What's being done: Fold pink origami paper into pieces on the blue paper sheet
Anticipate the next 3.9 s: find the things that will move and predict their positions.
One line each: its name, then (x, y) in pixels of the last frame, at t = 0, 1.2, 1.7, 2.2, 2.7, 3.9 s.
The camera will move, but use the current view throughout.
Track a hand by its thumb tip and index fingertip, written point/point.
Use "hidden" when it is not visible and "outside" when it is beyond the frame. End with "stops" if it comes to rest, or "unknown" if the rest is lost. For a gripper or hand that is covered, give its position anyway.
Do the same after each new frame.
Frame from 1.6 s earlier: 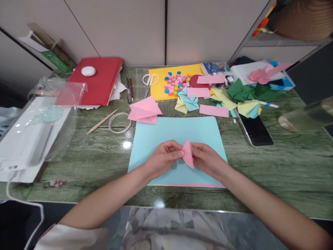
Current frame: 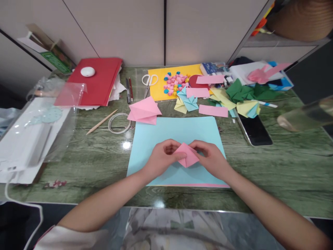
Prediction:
small folded pink origami paper: (186, 155) (190, 160) (189, 161) (182, 153) (181, 153) (186, 156)
left hand: (189, 156)/(183, 150) (190, 160)/(187, 152) (189, 157)/(183, 152) (180, 148)/(179, 139) (179, 148)/(180, 139) (185, 154)/(180, 147)
right hand: (187, 150)/(187, 155) (189, 150)/(191, 155) (190, 149)/(188, 153) (188, 162)/(184, 153) (188, 161)/(183, 155) (188, 151)/(189, 147)

